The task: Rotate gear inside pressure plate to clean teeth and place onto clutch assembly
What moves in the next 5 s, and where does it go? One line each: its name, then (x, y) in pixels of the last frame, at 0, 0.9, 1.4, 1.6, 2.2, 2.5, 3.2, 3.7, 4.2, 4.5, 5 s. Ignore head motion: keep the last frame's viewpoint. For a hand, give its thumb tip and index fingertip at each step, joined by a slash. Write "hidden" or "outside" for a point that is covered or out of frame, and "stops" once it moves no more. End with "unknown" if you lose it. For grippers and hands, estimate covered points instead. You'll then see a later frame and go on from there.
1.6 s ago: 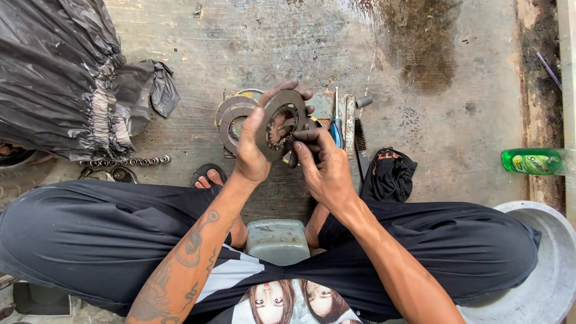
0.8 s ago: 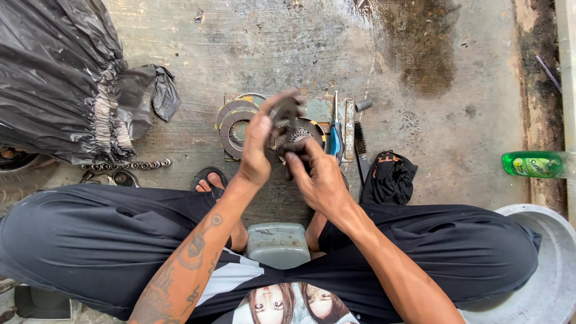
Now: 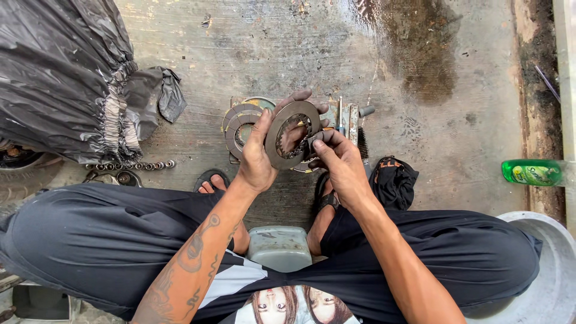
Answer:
steel clutch plate with inner teeth: (292, 134) (282, 131) (296, 138) (300, 135) (270, 121) (275, 126) (284, 131) (284, 130) (292, 136) (296, 135) (297, 134)
small dark piece of sandpaper: (314, 140) (301, 142) (295, 148) (296, 147) (305, 138) (311, 141) (314, 139) (303, 140) (296, 145) stops
left hand: (269, 118)/(305, 93) (263, 113)/(292, 88) (286, 132)/(312, 106) (287, 130)/(314, 106) (252, 104)/(275, 78) (247, 110)/(273, 85) (261, 110)/(300, 89) (264, 112)/(296, 89) (278, 119)/(307, 96) (281, 121)/(309, 98) (288, 125)/(313, 100)
right hand: (315, 141)/(311, 141) (308, 143)/(306, 139) (295, 152)/(290, 146) (295, 151)/(290, 148) (308, 147)/(304, 135) (310, 144)/(307, 145) (316, 141)/(313, 141) (306, 145)/(305, 138) (300, 148)/(298, 140) (298, 151)/(294, 143) (299, 152)/(293, 150)

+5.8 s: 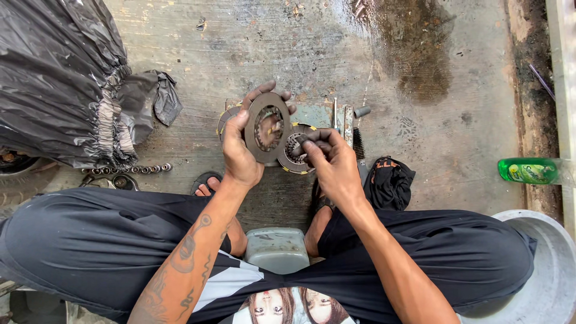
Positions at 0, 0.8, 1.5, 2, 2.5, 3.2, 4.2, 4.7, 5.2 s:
steel clutch plate with inner teeth: (267, 128) (278, 138) (283, 140) (274, 132) (287, 135) (273, 133) (281, 137) (281, 136) (272, 132)
small dark piece of sandpaper: (301, 140) (309, 139) (290, 151) (294, 150) (308, 143) (307, 139) (283, 157) (302, 141) (299, 141)
left hand: (248, 113)/(271, 83) (259, 118)/(291, 95) (270, 126)/(299, 102) (262, 119)/(290, 94) (260, 115)/(290, 91) (252, 110)/(286, 91) (268, 120)/(295, 96) (267, 120)/(295, 96) (254, 112)/(285, 89)
right hand: (305, 145)/(302, 137) (308, 145)/(309, 141) (291, 156)/(290, 150) (296, 154)/(294, 152) (310, 143)/(310, 142) (306, 144)/(306, 142) (283, 159)/(288, 152) (303, 145)/(302, 146) (298, 146)/(298, 142)

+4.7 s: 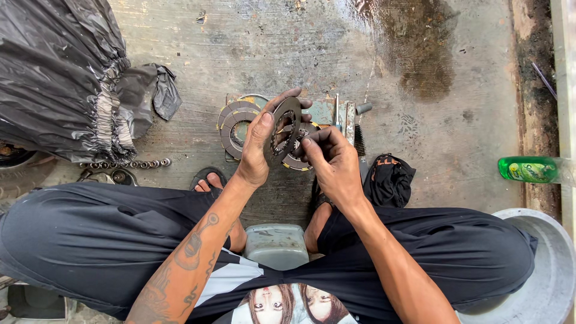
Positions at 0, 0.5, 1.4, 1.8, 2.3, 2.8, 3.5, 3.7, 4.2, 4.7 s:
steel clutch plate with inner teeth: (284, 131) (275, 127) (285, 133) (271, 128) (275, 126) (280, 130) (283, 127) (265, 119) (279, 129) (282, 131)
small dark piece of sandpaper: (304, 137) (302, 137) (305, 139) (307, 136) (308, 136) (297, 141) (289, 148) (297, 141) (294, 146) (298, 140)
left hand: (270, 115)/(298, 90) (257, 106)/(289, 83) (260, 111)/(299, 88) (248, 105)/(285, 86) (252, 104)/(286, 83) (262, 116)/(294, 89) (273, 116)/(300, 85) (244, 103)/(280, 73) (260, 113)/(292, 87) (263, 116)/(294, 88)
right hand: (306, 141)/(305, 142) (300, 142)/(301, 138) (305, 142)/(303, 141) (308, 139)/(306, 138) (308, 138)/(307, 134) (295, 145)/(294, 142) (288, 154)/(285, 154) (296, 147)/(292, 142) (292, 150)/(292, 137) (296, 146)/(294, 130)

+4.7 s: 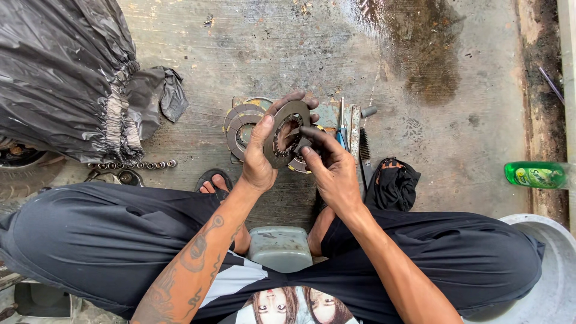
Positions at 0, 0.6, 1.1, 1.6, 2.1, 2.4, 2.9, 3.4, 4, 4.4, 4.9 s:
steel clutch plate with inner teeth: (288, 134) (292, 138) (294, 138) (291, 135) (282, 131) (291, 135) (292, 138) (295, 142) (271, 122) (288, 136) (291, 137)
small dark piece of sandpaper: (303, 143) (299, 148) (294, 151) (292, 151) (307, 143) (309, 144) (297, 149) (296, 150) (305, 145) (310, 145) (298, 145)
left hand: (270, 119)/(300, 92) (280, 125)/(307, 98) (284, 128)/(311, 101) (279, 124)/(305, 97) (251, 115)/(285, 85) (267, 119)/(306, 90) (274, 122)/(303, 97) (279, 127)/(307, 100) (245, 105)/(271, 76) (266, 124)/(301, 93) (277, 119)/(302, 97)
right hand: (302, 149)/(300, 133) (299, 153)/(299, 149) (295, 154)/(292, 154) (295, 154)/(293, 154) (310, 146)/(307, 144) (311, 146)/(308, 146) (297, 153)/(297, 149) (295, 154)/(291, 154) (307, 151)/(304, 149) (311, 147)/(309, 146) (303, 147)/(303, 142)

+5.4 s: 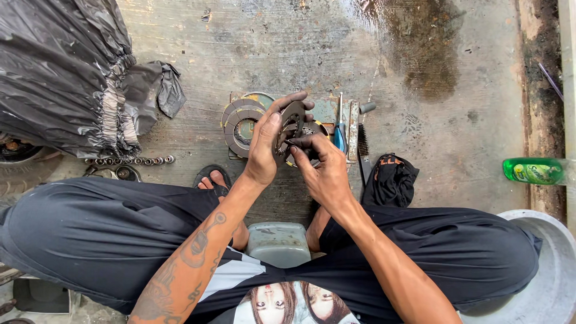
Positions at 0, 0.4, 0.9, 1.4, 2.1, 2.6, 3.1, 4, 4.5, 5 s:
steel clutch plate with inner teeth: (290, 133) (263, 115) (289, 129) (272, 121) (287, 131) (286, 131) (288, 133) (281, 132) (273, 125) (288, 127)
small dark piece of sandpaper: (292, 143) (303, 143) (305, 140) (304, 136) (296, 139) (291, 142) (298, 151) (286, 146) (288, 149) (311, 133)
left hand: (277, 118)/(304, 95) (250, 101)/(276, 74) (267, 118)/(297, 88) (252, 103)/(283, 82) (273, 114)/(299, 93) (278, 118)/(302, 94) (280, 116)/(303, 95) (269, 117)/(294, 91) (260, 109)/(286, 85) (252, 109)/(283, 82)
right hand: (292, 147)/(290, 143) (296, 148)/(295, 145) (305, 142)/(303, 143) (304, 143)/(303, 138) (297, 143)/(297, 136) (293, 147)/(292, 143) (298, 154)/(299, 149) (288, 148)/(287, 145) (288, 152)/(287, 147) (312, 138)/(310, 136)

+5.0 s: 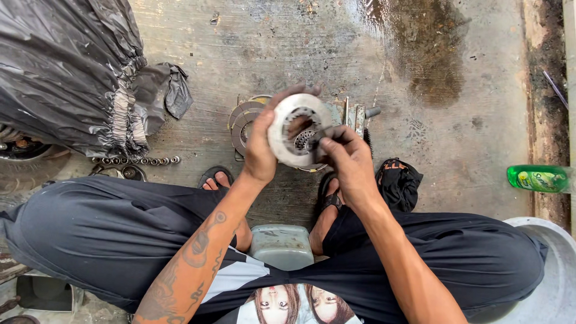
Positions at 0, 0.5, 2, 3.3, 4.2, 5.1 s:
steel clutch plate with inner teeth: (300, 131) (326, 114) (310, 110) (316, 139) (311, 146) (311, 146)
small dark piece of sandpaper: (321, 137) (356, 120) (357, 117) hidden hidden hidden
left hand: (266, 112)/(297, 86) (305, 118)/(310, 116) (287, 111)/(286, 105) (297, 135)/(298, 136) (297, 143)/(292, 129) (293, 140)/(287, 137)
right hand: (322, 141)/(320, 139) (354, 124)/(356, 122) (361, 118)/(363, 101) (339, 137)/(338, 132) (334, 148)/(337, 150) (331, 142)/(338, 143)

